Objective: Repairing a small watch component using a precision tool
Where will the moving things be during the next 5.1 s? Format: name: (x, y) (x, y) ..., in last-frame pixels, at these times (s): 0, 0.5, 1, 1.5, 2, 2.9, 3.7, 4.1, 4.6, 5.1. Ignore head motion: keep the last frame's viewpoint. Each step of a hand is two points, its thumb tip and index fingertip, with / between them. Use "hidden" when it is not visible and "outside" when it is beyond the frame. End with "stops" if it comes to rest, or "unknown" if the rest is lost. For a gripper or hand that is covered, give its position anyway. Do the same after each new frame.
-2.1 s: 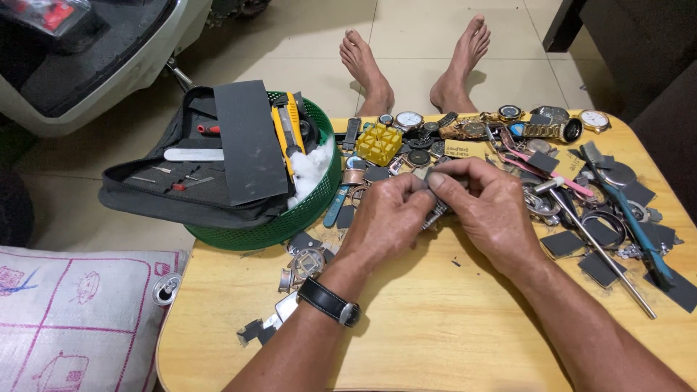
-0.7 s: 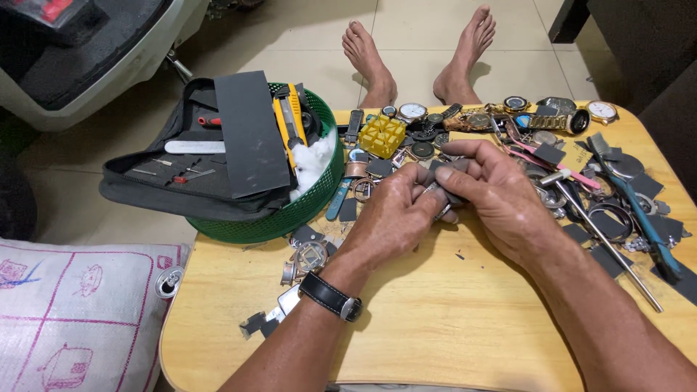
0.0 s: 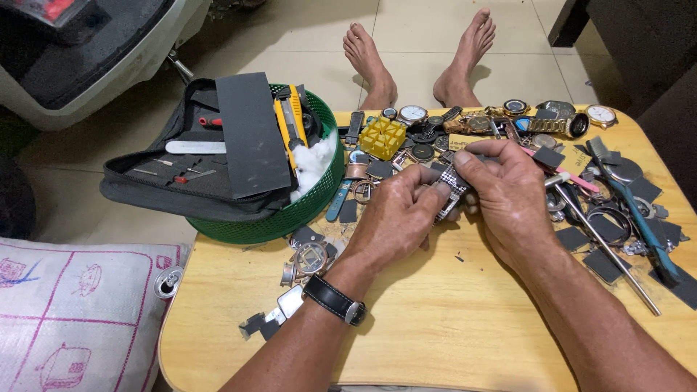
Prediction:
small dark sandpaper piece: (458, 166) (438, 170) (439, 170) (442, 169) (441, 169) (467, 165) (454, 161) (447, 164) (441, 169) (450, 176)
right hand: (462, 158)/(473, 147) (444, 161)/(455, 148) (452, 168)/(467, 141) (459, 157)/(468, 146) (453, 160)/(464, 143) (474, 151)/(480, 146) (465, 152)/(472, 145) (460, 154)/(473, 144) (457, 153)/(470, 142) (451, 164)/(462, 148)

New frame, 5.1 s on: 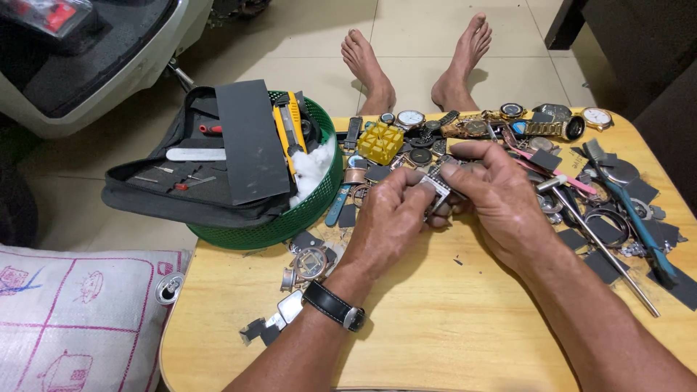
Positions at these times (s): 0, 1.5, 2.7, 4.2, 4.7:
small dark sandpaper piece: (446, 177) (445, 178) (441, 177) (454, 162) (448, 163)
right hand: (447, 166)/(458, 150) (448, 168)/(455, 144) (444, 170)/(455, 145) (459, 149)/(465, 137) (456, 155)/(462, 140)

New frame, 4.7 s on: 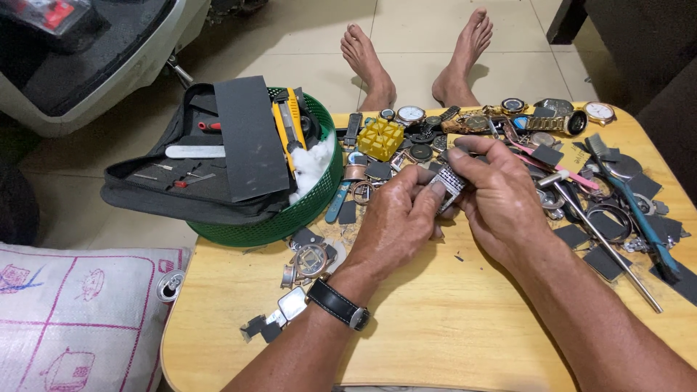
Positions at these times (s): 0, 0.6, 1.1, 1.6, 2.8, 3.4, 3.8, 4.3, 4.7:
silver metal link watch: (449, 183) (445, 182) (439, 177) (445, 179) (437, 181) (434, 183) (430, 186) (437, 186) (430, 180)
small dark sandpaper piece: (450, 160) (439, 165) (446, 175) (459, 163) (437, 176) (440, 170) (438, 169) (438, 170) (451, 185)
right hand: (458, 152)/(464, 137) (439, 165)/(455, 138) (447, 167)/(458, 138) (464, 155)/(469, 142) (442, 169)/(454, 144) (442, 160)/(454, 138) (450, 169)/(459, 143) (444, 170)/(452, 148) (445, 168)/(455, 143)

